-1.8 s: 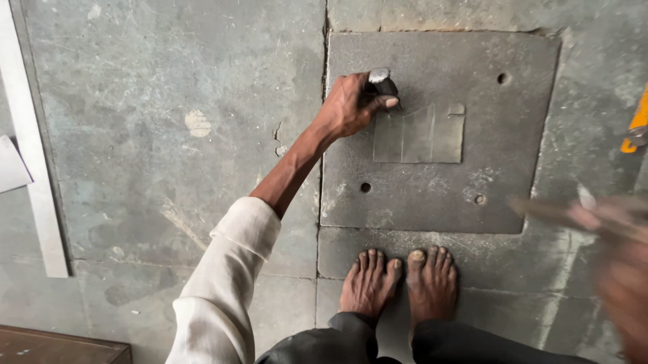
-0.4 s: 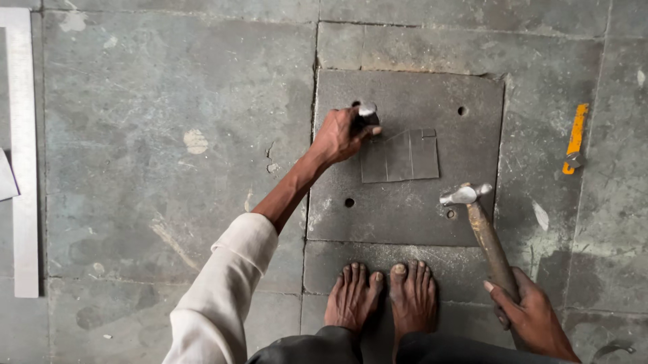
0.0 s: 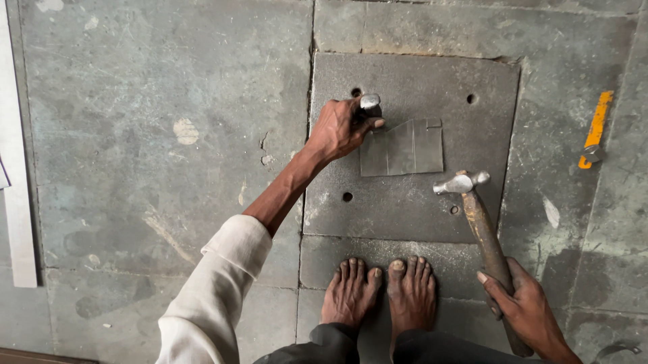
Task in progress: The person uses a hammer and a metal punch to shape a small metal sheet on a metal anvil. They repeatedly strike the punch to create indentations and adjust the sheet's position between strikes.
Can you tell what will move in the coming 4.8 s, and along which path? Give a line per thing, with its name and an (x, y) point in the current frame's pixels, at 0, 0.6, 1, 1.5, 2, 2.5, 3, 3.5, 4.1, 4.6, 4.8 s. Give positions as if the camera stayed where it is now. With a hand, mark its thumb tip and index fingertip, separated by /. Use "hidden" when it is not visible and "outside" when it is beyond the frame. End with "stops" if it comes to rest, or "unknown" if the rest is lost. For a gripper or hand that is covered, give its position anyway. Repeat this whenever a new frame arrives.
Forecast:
ball-peen hammer with wooden handle: (483, 233) (486, 232) (488, 232) (466, 238) (469, 239) (481, 224) (453, 177) (442, 281) (442, 281) (442, 271) (442, 269)
flat steel chisel punch: (371, 107) (379, 123) (352, 111) (370, 109) (384, 111) (390, 109) (388, 142) (326, 175) (360, 111) (379, 104) (381, 103)
small notched metal sheet: (402, 150) (402, 150) (402, 150) (402, 150) (402, 150) (402, 150) (402, 150) (385, 168) (363, 170) stops
left hand: (380, 122)/(363, 117) (380, 134)/(372, 125) (373, 117)/(363, 113) (375, 126)/(369, 110) (383, 121)/(379, 97) (391, 123)/(385, 110) (386, 142)/(396, 123) (341, 177)/(339, 181) (368, 121)/(360, 124) (382, 121)/(369, 116) (382, 121)/(363, 117)
right hand: (477, 276)/(485, 278) (485, 254)/(496, 243) (491, 282)/(505, 275) (467, 284)/(477, 277) (467, 284)/(481, 277) (481, 279)/(489, 272) (474, 240)/(487, 222) (416, 207)/(407, 170) (455, 252)/(462, 229) (438, 301)/(457, 273) (437, 299)/(455, 271)

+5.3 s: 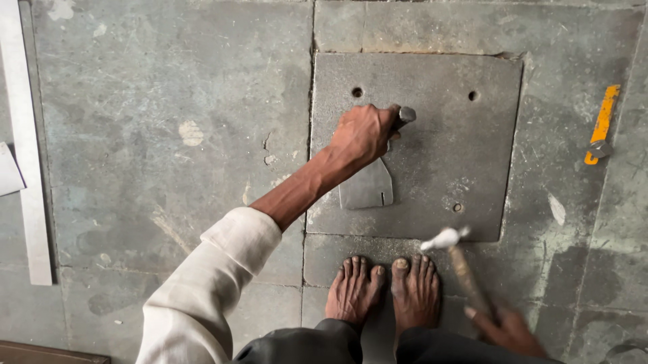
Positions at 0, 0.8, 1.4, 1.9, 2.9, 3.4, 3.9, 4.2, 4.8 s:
ball-peen hammer with wooden handle: (464, 273) (485, 255) (469, 268) (461, 194) (437, 169) (473, 178) (495, 245) (498, 224) (474, 169)
flat steel chisel punch: (403, 118) (337, 118) (283, 182) stops
small notched metal sheet: (367, 182) (367, 182) (387, 175) (381, 130) (384, 129) (384, 124) (413, 159) (389, 169) (391, 164)
left hand: (399, 131)/(388, 122) (350, 127)/(340, 137) (372, 180)/(380, 167) (366, 177)/(377, 152) (367, 177)/(377, 152) (372, 171)/(376, 151) (391, 167)/(403, 151) (381, 226)/(401, 189) (379, 211)/(401, 185)
right hand: (470, 309)/(481, 295) (486, 291)/(483, 285) (467, 296)/(466, 304) (473, 224)/(473, 196) (457, 204)/(452, 177) (476, 215)/(481, 187) (491, 277)/(499, 253) (500, 261)/(504, 239) (484, 215)/(488, 181)

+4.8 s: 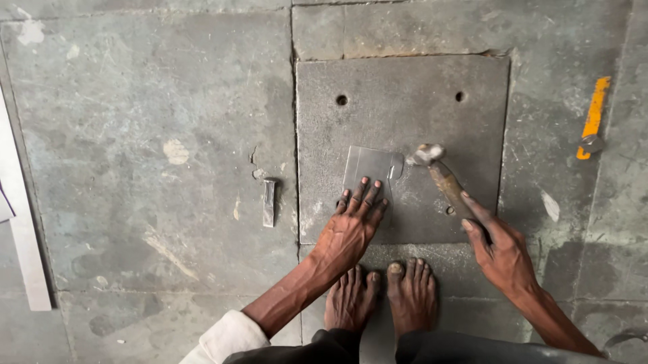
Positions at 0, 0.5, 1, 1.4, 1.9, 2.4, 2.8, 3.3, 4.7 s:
ball-peen hammer with wooden handle: (449, 186) (446, 179) (402, 135) (412, 150) (414, 159) (461, 228) (450, 194) (445, 158) (407, 154)
small notched metal sheet: (372, 177) (375, 168) (373, 163) (373, 161) (375, 159) (389, 157) (353, 126) (352, 130) (363, 165)
left hand: (363, 225)/(383, 197) (372, 204)/(372, 152) (347, 182)/(361, 149) (353, 187)/(362, 145) (360, 198)/(364, 145) (367, 163)/(375, 146) (348, 188)/(359, 160) (349, 192)/(359, 164) (372, 220)/(382, 186)
right hand: (465, 225)/(467, 191) (469, 224)/(468, 193) (444, 176)/(435, 146) (447, 192)/(439, 166) (447, 198)/(440, 175) (464, 259)/(468, 236) (466, 235)/(466, 206) (465, 196)/(463, 167) (438, 193)/(428, 163)

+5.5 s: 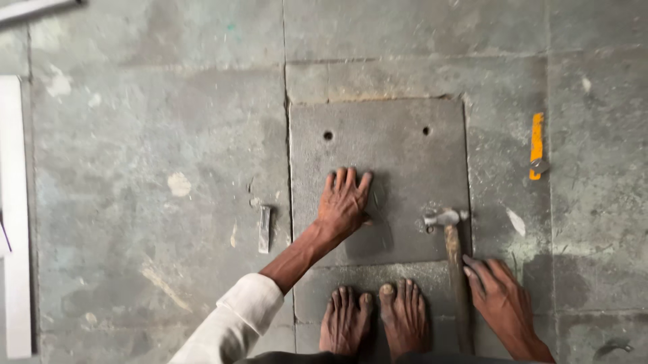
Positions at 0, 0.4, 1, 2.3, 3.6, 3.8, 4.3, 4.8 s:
ball-peen hammer with wooden handle: (455, 258) (455, 258) (455, 258) (423, 180) (390, 166) (392, 164) (395, 166) (400, 185)
small notched metal sheet: (371, 220) (429, 220) (493, 250) (358, 158) (357, 148) (357, 147) (365, 148) (366, 146)
left hand: (371, 223)/(369, 178) (374, 228)/(378, 202) (395, 246)/(417, 215) (357, 203)/(347, 143) (353, 194)/(356, 133) (354, 192)/(357, 132) (358, 189)/(361, 130) (358, 188)/(362, 128)
right hand: (467, 276)/(467, 255) (465, 225)/(452, 206) (563, 284)/(557, 282) (451, 214)/(445, 189) (427, 195)/(411, 175) (428, 198)/(417, 176) (435, 197)/(423, 178) (436, 213)/(425, 196)

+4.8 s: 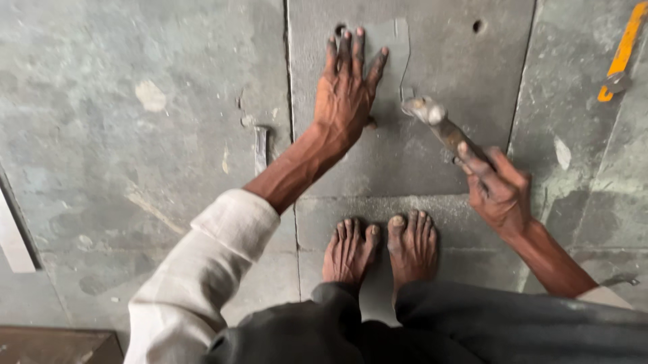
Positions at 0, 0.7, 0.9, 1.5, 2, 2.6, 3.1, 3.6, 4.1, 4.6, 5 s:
ball-peen hammer with wooden handle: (451, 138) (461, 174) (470, 162) (416, 84) (484, 109) (525, 159) stops
small notched metal sheet: (386, 71) (371, 94) (364, 122) (368, 113) (377, 139) (415, 176) (507, 178) (506, 183) (407, 155) (401, 181) (409, 189)
left hand: (372, 126)/(383, 44) (380, 152)/(399, 116) (379, 189)/(383, 142) (382, 178)/(384, 136) (388, 194)/(398, 158) (404, 175)/(400, 154) (450, 194)/(456, 155) (461, 150)/(446, 163) (416, 147)/(407, 134) (412, 153)/(411, 145) (399, 180)/(394, 177)
right hand: (470, 161)/(461, 141) (474, 209)/(471, 186) (484, 196)/(485, 168) (448, 125)/(430, 98) (496, 131)/(496, 103) (458, 220)/(470, 191) (586, 213)/(549, 212) (574, 216)/(560, 208) (496, 188)/(514, 175) (459, 176)/(475, 135) (423, 186)/(414, 161)

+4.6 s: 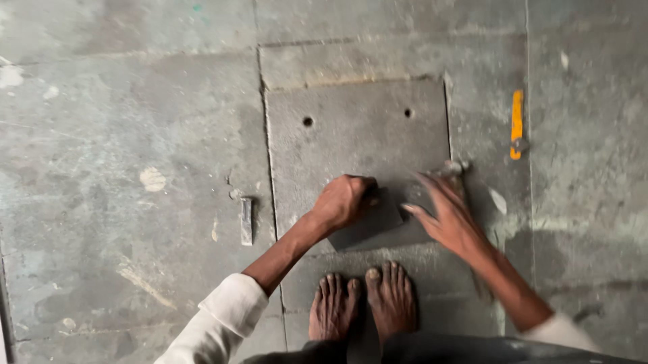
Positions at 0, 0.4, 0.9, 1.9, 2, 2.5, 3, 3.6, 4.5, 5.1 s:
ball-peen hammer with wooden handle: (462, 190) (462, 190) (462, 190) (455, 202) (452, 199) (413, 167) (413, 183) (458, 261) stops
flat steel chisel punch: (246, 220) (246, 220) (246, 220) (246, 220) (246, 220) (246, 220) (246, 220) (234, 233) outside outside
small notched metal sheet: (371, 224) (380, 233) (373, 229) (345, 162) (342, 157) (336, 155) (341, 157) (316, 171) (342, 162) (326, 172)
dark steel punch with round head: (519, 146) (519, 146) (519, 146) (519, 146) (519, 146) (519, 146) (519, 146) (519, 146) (465, 194) (432, 137)
left hand: (372, 196)/(370, 191) (367, 223)/(363, 221) (362, 211)/(356, 210) (338, 220)/(334, 174) (340, 213)/(336, 171) (353, 201)/(357, 166) (357, 194)/(363, 163) (234, 228)/(213, 220) (357, 189)/(354, 147) (332, 152)/(339, 147)
right hand: (411, 211)/(417, 177) (389, 227)/(378, 206) (388, 214)/(391, 197) (452, 220)/(471, 196) (445, 225)/(465, 202) (414, 187)/(415, 159) (428, 201)/(424, 184) outside (448, 200)/(453, 192) (419, 150)/(421, 131)

